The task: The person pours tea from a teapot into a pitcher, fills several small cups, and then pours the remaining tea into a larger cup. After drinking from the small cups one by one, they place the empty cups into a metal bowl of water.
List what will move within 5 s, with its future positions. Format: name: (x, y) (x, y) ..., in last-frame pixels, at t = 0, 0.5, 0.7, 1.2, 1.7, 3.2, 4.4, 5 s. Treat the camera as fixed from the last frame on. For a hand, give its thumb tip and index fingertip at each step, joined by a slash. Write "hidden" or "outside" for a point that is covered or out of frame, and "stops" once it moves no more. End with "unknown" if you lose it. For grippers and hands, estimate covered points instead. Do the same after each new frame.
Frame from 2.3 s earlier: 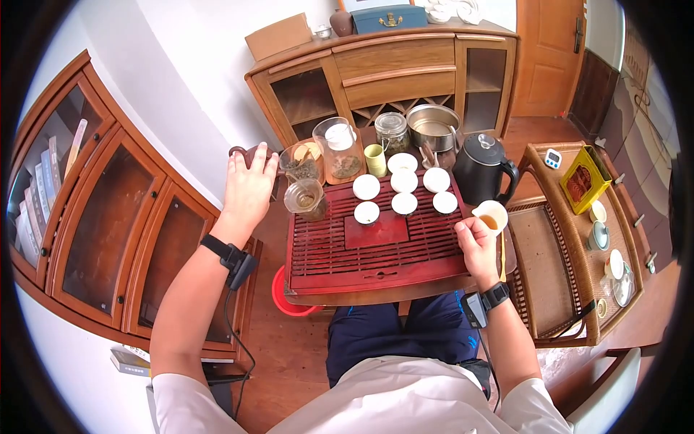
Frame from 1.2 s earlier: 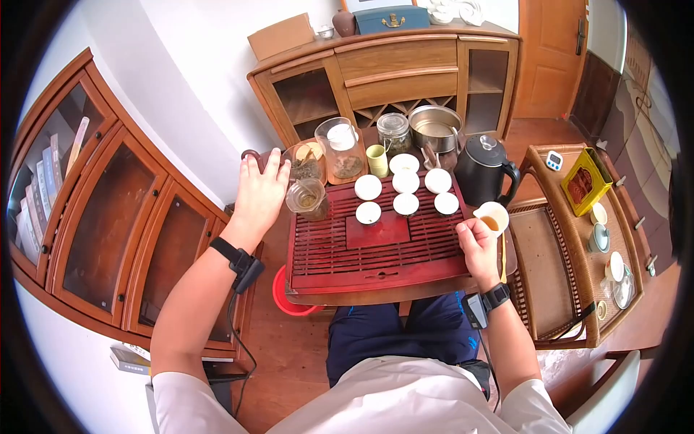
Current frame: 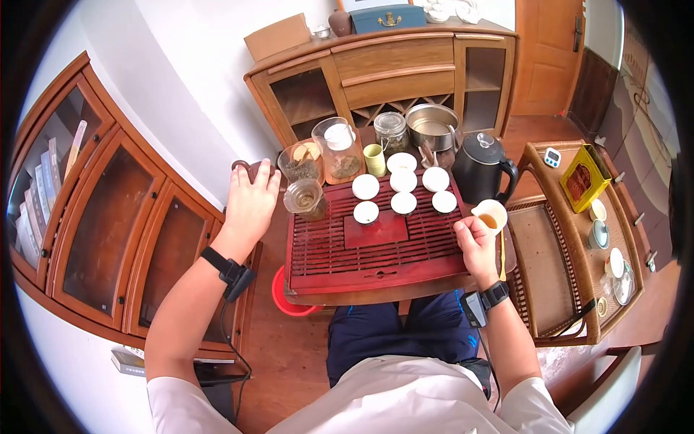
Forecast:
brown clay teapot: (257, 174) (260, 168) (261, 170) (260, 165) (260, 161) (266, 172) (274, 170) (276, 167)
left hand: (259, 200)/(274, 170) (262, 194)/(276, 164) (264, 196)/(278, 168) (266, 190)/(278, 162) (268, 185)/(276, 159) (274, 196)/(282, 171) (281, 195)/(290, 170) (282, 193)/(291, 168)

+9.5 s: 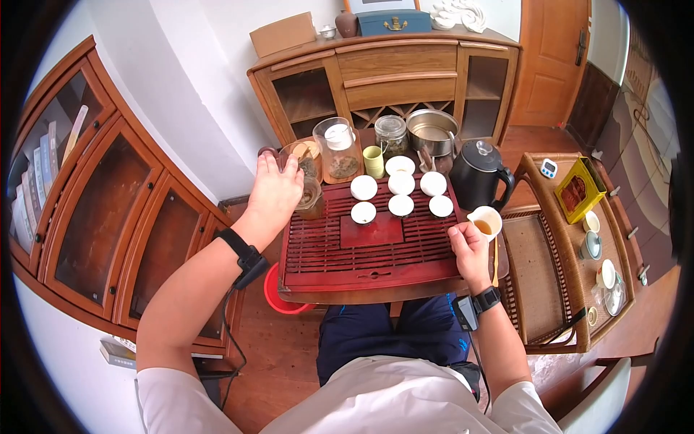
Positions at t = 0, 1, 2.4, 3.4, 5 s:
brown clay teapot: (278, 162) (280, 162) (275, 161) (265, 182) (307, 245)
left hand: (284, 188)/(293, 165) (285, 188)/(295, 168) (283, 188)/(293, 166) (287, 197)/(283, 164) (324, 260)/(300, 229)

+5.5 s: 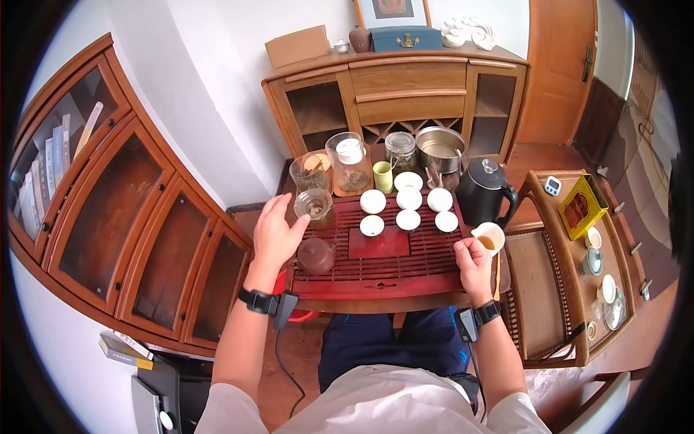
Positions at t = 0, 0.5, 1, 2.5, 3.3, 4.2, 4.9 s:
left hand: (305, 218)/(284, 194) (325, 217)/(300, 186) (323, 216)/(300, 182) (332, 219)/(291, 187) (327, 220)/(301, 180) (325, 223)/(312, 186) (328, 223)/(310, 186)

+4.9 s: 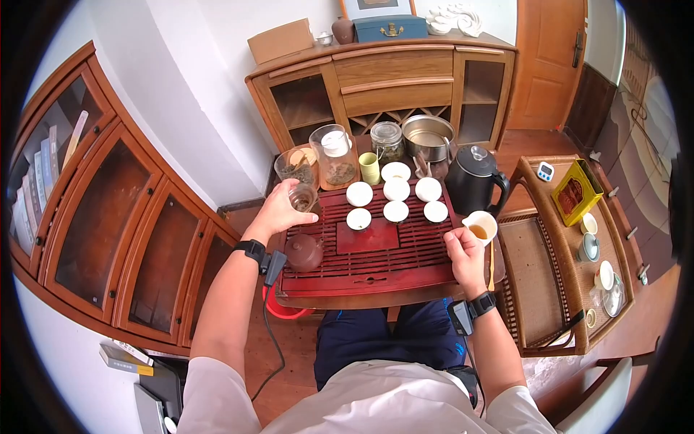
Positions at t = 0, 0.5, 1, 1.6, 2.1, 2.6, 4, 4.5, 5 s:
small glass pitcher: (304, 200) (306, 198) (324, 182) (336, 178) (340, 176) (342, 177) (344, 172) (341, 173) (352, 156)
left hand: (314, 218)/(295, 181) (315, 215)/(297, 181) (331, 202)/(315, 164) (340, 199)/(327, 161) (339, 195)/(331, 157) (339, 196)/(335, 160) (334, 191)/(333, 153) (344, 189)/(333, 153) (361, 176)/(345, 138)

